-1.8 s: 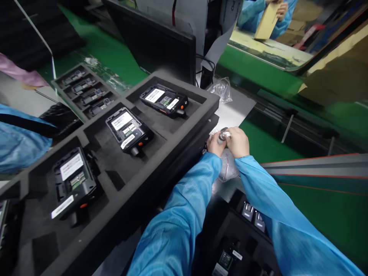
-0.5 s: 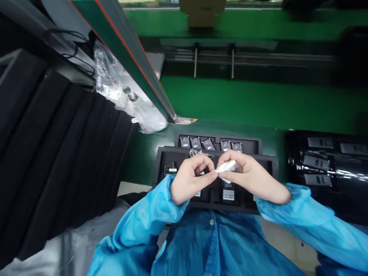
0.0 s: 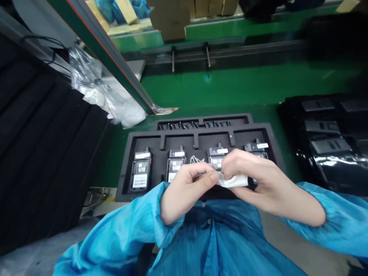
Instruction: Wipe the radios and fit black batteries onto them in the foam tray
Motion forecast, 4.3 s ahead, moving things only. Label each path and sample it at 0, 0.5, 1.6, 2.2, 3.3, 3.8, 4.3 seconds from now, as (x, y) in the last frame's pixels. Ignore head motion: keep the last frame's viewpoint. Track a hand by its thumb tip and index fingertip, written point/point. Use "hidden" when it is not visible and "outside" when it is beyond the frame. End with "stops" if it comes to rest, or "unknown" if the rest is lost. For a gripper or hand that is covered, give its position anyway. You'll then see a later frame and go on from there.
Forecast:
white wiping cloth: (232, 181) (270, 209) (261, 159) (271, 161) (291, 170) (287, 169) (298, 170)
black foam tray with four radios: (197, 159) (197, 159) (197, 159) (197, 159) (197, 159) (197, 159) (208, 206)
left hand: (219, 175)/(218, 187) (258, 201)/(258, 205) (258, 180)/(261, 174) (281, 186)/(278, 184) unknown
right hand: (233, 184)/(228, 183) (260, 211)/(262, 209) (266, 159)/(260, 160) (271, 161)/(266, 159) (288, 173)/(283, 168) (286, 173)/(283, 168) (294, 173)/(292, 167)

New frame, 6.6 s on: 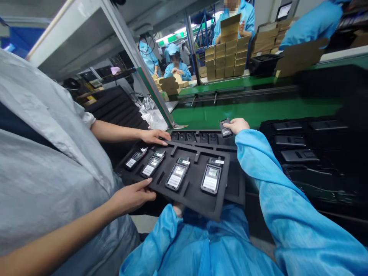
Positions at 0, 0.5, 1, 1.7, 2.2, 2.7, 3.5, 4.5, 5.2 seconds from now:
white wiping cloth: hidden hidden (270, 152) (255, 162) (253, 149) (236, 152) (234, 152) (259, 134) (250, 140)
black foam tray with four radios: hidden (182, 164) (192, 165) (188, 161) stops
black battery: (226, 128) (224, 137) stops
right hand: (225, 125)/(230, 128) (231, 119)/(236, 121) (259, 151)/(262, 148) (254, 156)/(253, 154) (249, 150)/(247, 148) (239, 150)/(235, 150) (237, 149)/(233, 149) (257, 135)/(257, 133) (239, 126)/(240, 127)

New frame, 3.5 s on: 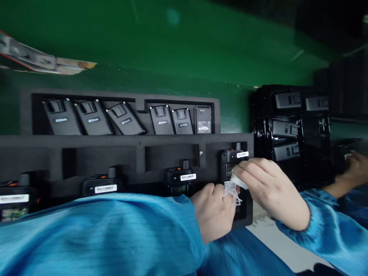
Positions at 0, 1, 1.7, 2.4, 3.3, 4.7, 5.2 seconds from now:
white wiping cloth: (238, 180) (287, 152) (252, 140) (252, 140) (276, 195) hidden (177, 202)
left hand: (231, 201)/(230, 197) (230, 202)/(239, 190) (219, 218)/(219, 225) (166, 237)/(187, 224) (147, 239)/(160, 225) (177, 223)/(183, 209) (177, 221)/(185, 205)
right hand: (244, 177)/(233, 170) (280, 150)/(283, 146) (246, 113)/(242, 108) (241, 119)/(240, 115) (270, 174)/(267, 167) (180, 204)/(179, 201) (187, 201)/(182, 192)

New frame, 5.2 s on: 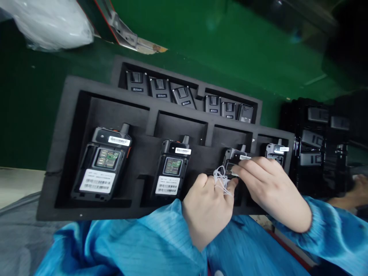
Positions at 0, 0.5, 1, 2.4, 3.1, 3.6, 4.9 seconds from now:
white wiping cloth: (235, 173) (232, 171) (232, 171) (240, 172) (244, 174) (199, 174) (139, 166)
left hand: (231, 189)/(234, 179) (230, 188)/(232, 181) (231, 188)/(233, 181) (229, 193)/(234, 180) (236, 194)/(239, 184) (166, 200)/(156, 148) (104, 170)/(78, 157)
right hand: (241, 174)/(233, 168) (240, 173)/(234, 168) (241, 171)/(234, 167) (243, 172)/(240, 171) (246, 173)/(242, 170) (203, 172)/(199, 170) (159, 166)/(155, 159)

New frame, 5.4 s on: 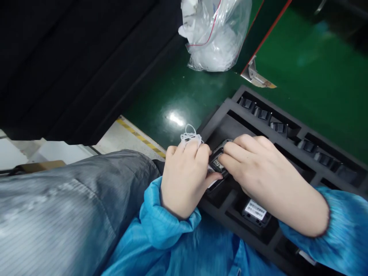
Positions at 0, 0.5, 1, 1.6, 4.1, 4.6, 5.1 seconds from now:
black battery: hidden hidden hidden hidden hidden (325, 165) (350, 174)
left hand: (215, 170)/(207, 156) (218, 167)/(208, 158) (219, 168)/(209, 159) (221, 171)/(209, 159) (329, 264)/(347, 237) outside outside
right hand: (229, 166)/(234, 172) (234, 166)/(235, 175) (233, 168)/(235, 174) (237, 167)/(234, 167) unknown

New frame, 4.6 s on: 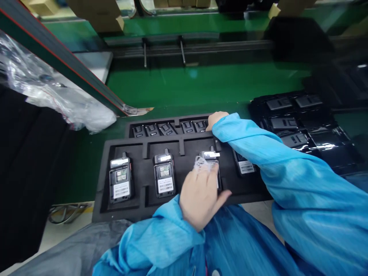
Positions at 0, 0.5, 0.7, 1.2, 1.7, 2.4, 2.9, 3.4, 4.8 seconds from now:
black battery: (210, 125) (210, 124) (211, 117) (257, 151) (255, 157) (248, 159) (244, 159) (245, 159) hidden
black battery: (200, 126) (200, 126) (200, 126) (200, 126) (200, 126) (200, 126) (200, 126) (200, 126) (218, 167)
left hand: (230, 194)/(219, 167) (225, 192)/(232, 181) (239, 208)/(232, 178) (246, 182)/(232, 164) (245, 177)/(232, 164) (245, 176)/(233, 165) (245, 175)/(232, 164) (214, 192)/(208, 173) (206, 192)/(198, 178)
right hand: (203, 121)/(206, 117) (209, 120)/(212, 116) (214, 114)/(211, 109) (263, 146)/(256, 138) (254, 149)/(250, 143) (247, 152)/(243, 144) (246, 155)/(239, 147) (219, 124)/(214, 122) (219, 165)/(217, 154)

